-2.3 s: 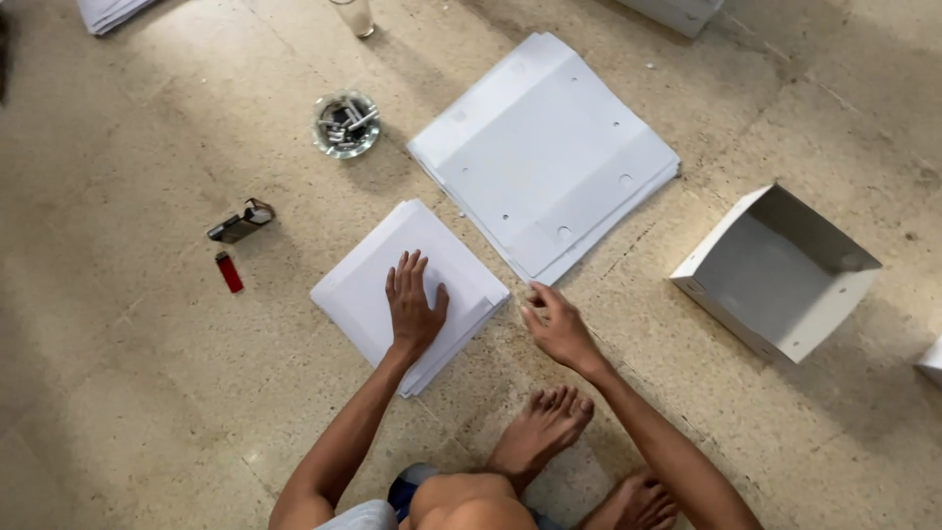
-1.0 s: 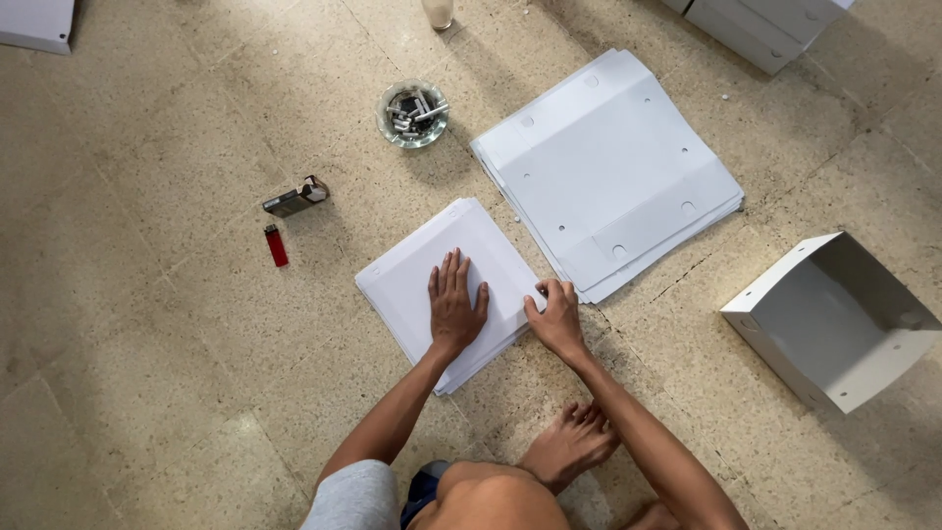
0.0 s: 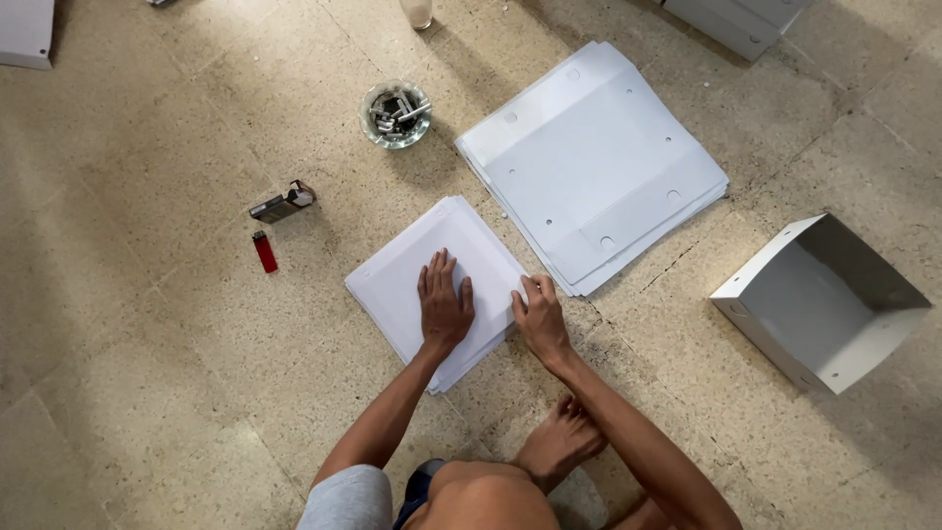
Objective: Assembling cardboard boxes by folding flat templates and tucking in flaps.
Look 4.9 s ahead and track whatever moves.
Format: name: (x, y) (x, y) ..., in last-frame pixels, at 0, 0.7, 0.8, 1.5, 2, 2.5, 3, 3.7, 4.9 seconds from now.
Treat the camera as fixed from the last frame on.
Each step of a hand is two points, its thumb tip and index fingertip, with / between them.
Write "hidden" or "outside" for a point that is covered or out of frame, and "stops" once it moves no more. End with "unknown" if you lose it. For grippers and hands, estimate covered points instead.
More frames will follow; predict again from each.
small cardboard lid template, white outside and grey inside: (439, 290) (439, 290) (439, 290) (437, 293) (436, 290) (433, 281) (488, 229) (714, 426) (716, 441)
left hand: (467, 278)/(456, 260) (467, 280)/(456, 262) (467, 281)/(456, 263) (465, 283)/(455, 264) (470, 297)/(454, 268) (511, 336)/(457, 299) (462, 306)/(469, 294) (692, 372)/(693, 338) (657, 262)/(669, 227)
right hand: (514, 293)/(520, 278) (514, 295)/(524, 285) (515, 291)/(523, 283) (512, 290)/(513, 282) (507, 300)/(502, 282) (508, 303)/(500, 283) (596, 324)/(614, 275) (798, 463)/(828, 454) (803, 485)/(827, 471)

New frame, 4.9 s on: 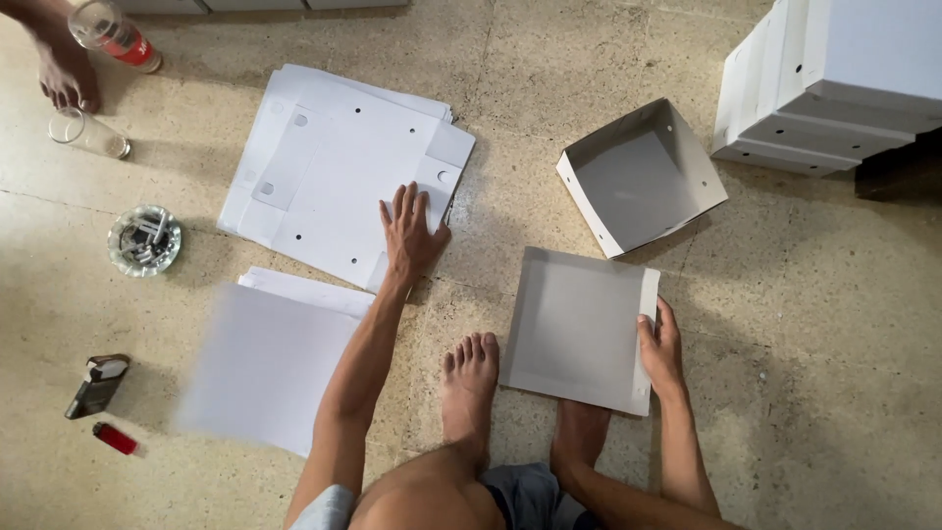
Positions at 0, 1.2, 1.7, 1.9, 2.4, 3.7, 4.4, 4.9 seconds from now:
small cardboard lid template, white outside and grey inside: (581, 328) (586, 332) (589, 329) (588, 324) (575, 311) (570, 300) (557, 302) (550, 297)
open deep cardboard box with grey interior: (642, 178) (649, 175) (594, 153) (583, 132) (592, 136) stops
left hand: (440, 225)/(428, 192) (616, 218)/(577, 236) (533, 162)/(529, 172) (520, 141)/(510, 155) (559, 245)/(556, 219) (635, 253)/(634, 244) (623, 272)/(627, 265) (626, 275)/(627, 267)
right hand: (643, 319)/(653, 295) (648, 317)/(657, 293) (651, 315)/(660, 294) (652, 314)/(658, 290) (640, 296)/(644, 281) (642, 260)/(640, 264) (637, 263)/(629, 272) (636, 267)/(629, 273)

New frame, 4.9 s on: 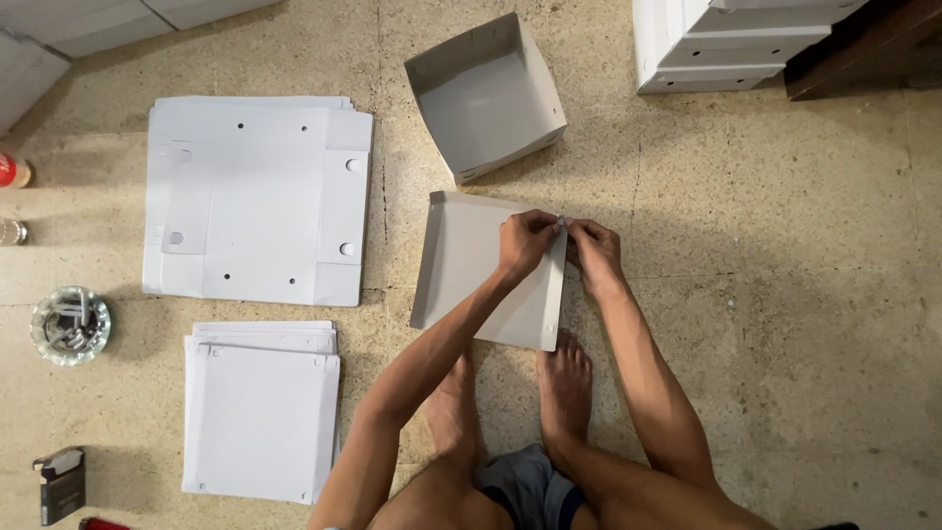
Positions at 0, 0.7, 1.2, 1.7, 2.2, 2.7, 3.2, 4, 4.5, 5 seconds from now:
small cardboard lid template, white outside and grey inside: (490, 271) (481, 268) (476, 266) (473, 267) (488, 271) (526, 284) (538, 273) (486, 254) (483, 259) (509, 271)
left hand: (558, 230)/(559, 222) (551, 234)/(553, 231) (549, 236)/(549, 231) (544, 236)/(553, 231) (572, 248)/(571, 236) (609, 307)/(613, 297) (608, 337)/(601, 338) (505, 336)/(504, 338) (479, 346)/(477, 346) (473, 174)/(475, 141)
right hand: (567, 220)/(562, 227) (562, 227)/(558, 232) (561, 229)/(555, 234) (556, 225)/(549, 231) (573, 229)/(575, 245) (619, 266)/(622, 271) (605, 284)/(614, 288) (567, 241)/(576, 239) (572, 266)/(580, 270) (590, 302)/(601, 309)

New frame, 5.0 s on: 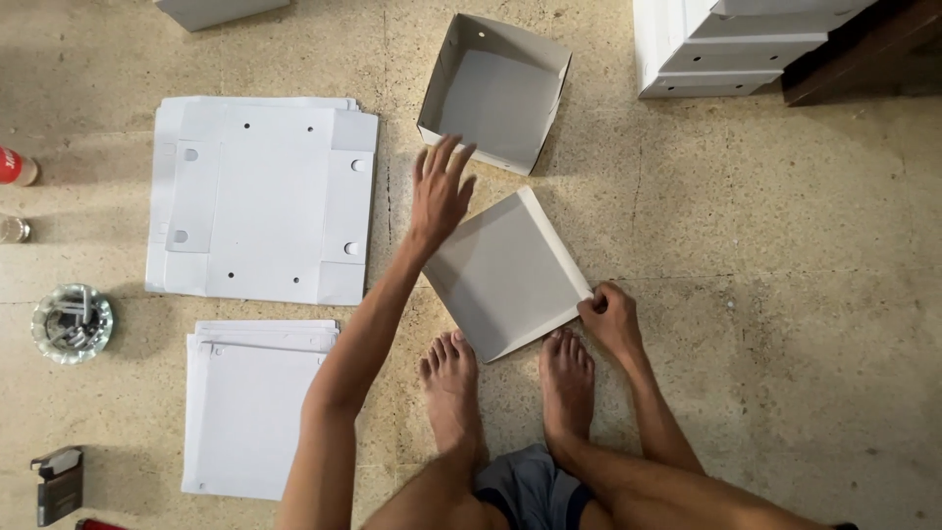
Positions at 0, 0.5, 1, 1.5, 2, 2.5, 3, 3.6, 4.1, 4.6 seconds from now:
small cardboard lid template, white outside and grey inside: (506, 274) (516, 264) (514, 261) (512, 258) (507, 250) (504, 238) (491, 238) (475, 232) (467, 220) (465, 220)
left hand: (471, 177)/(473, 145) (516, 161)/(525, 153) (526, 165)/(523, 144) (551, 326)/(555, 311) (542, 315)/(546, 312) (528, 314)/(529, 307) (540, 309)/(532, 305) (524, 294)/(520, 299) (511, 286)/(509, 289) (510, 290)/(507, 288)
right hand: (587, 305)/(599, 313) (592, 308)/(601, 320) (586, 309)/(598, 322) (585, 305)/(594, 317) (580, 296)/(586, 307) (546, 297)/(551, 306) (535, 293)/(537, 302) (530, 295)/(531, 292) (524, 287)/(522, 287) (519, 288)/(519, 288)

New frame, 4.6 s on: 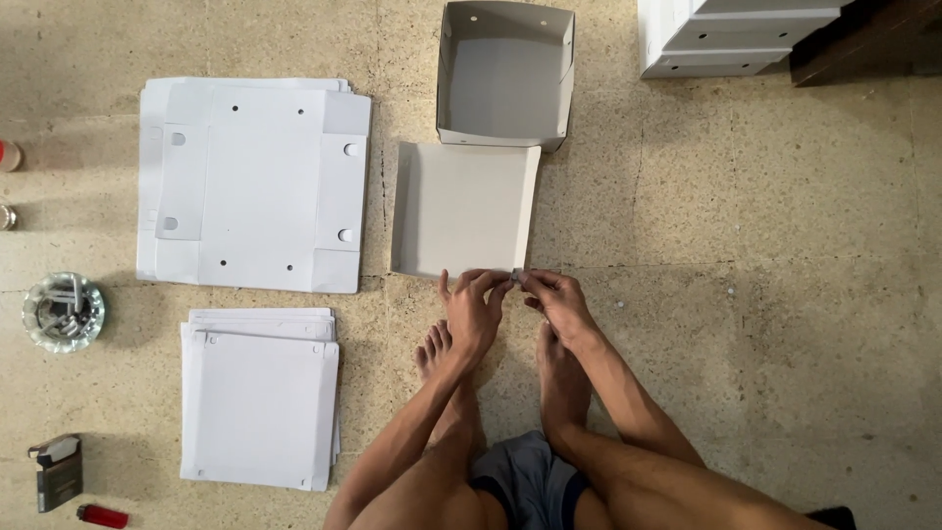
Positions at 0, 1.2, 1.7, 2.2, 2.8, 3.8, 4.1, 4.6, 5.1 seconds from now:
small cardboard lid template, white outside and grey inside: (464, 209) (476, 225) (479, 234) (486, 245) (492, 245) (487, 248) (485, 249) (482, 251) (477, 251)
left hand: (510, 281)/(507, 279) (522, 296)/(517, 297) (417, 279)/(401, 273) (429, 305)/(424, 309) (521, 187)/(526, 177) (549, 183)/(549, 184) (540, 195)/(541, 185) (542, 207)/(543, 196) (540, 212)/(540, 201)
right hand: (519, 278)/(519, 278) (526, 286)/(535, 304) (532, 293)/(541, 307) (545, 299)/(560, 315) (561, 212)/(566, 215) (557, 205)/(555, 211) (555, 200)/(552, 207) (552, 200)/(547, 206) (550, 206)/(544, 209)

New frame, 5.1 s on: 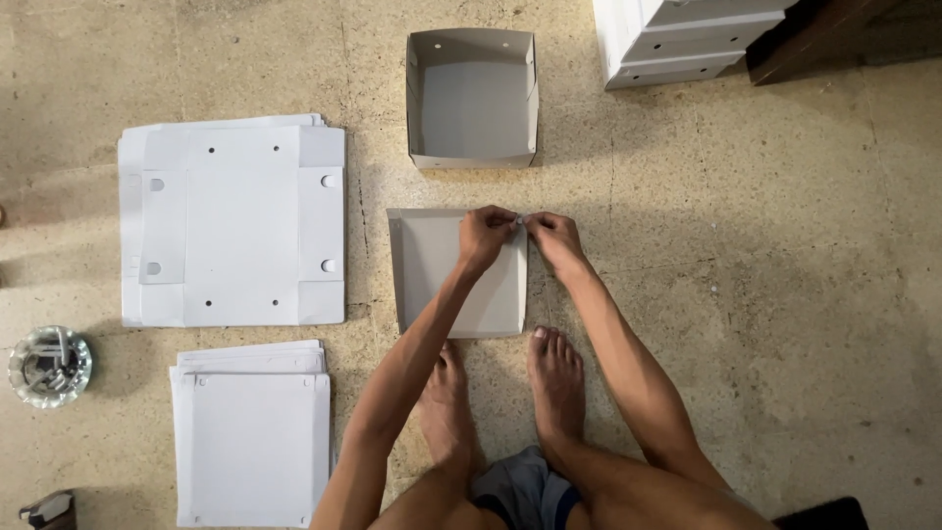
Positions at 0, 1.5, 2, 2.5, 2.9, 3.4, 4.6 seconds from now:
small cardboard lid template, white outside and grey inside: (458, 272) (455, 271) (448, 252) (447, 254) (451, 259) (453, 275) (462, 277)
left hand: (516, 230)/(515, 219) (511, 231)/(515, 223) (528, 233)/(527, 230) (521, 263)/(520, 264) (520, 308)/(519, 307) (486, 351)/(487, 344) (526, 231)/(526, 225)
right hand: (524, 223)/(520, 226) (525, 225)/(517, 228) (536, 234)/(529, 251) (545, 262)/(537, 255) (558, 268)/(553, 254) (523, 226)/(529, 218) (532, 235)/(533, 229)

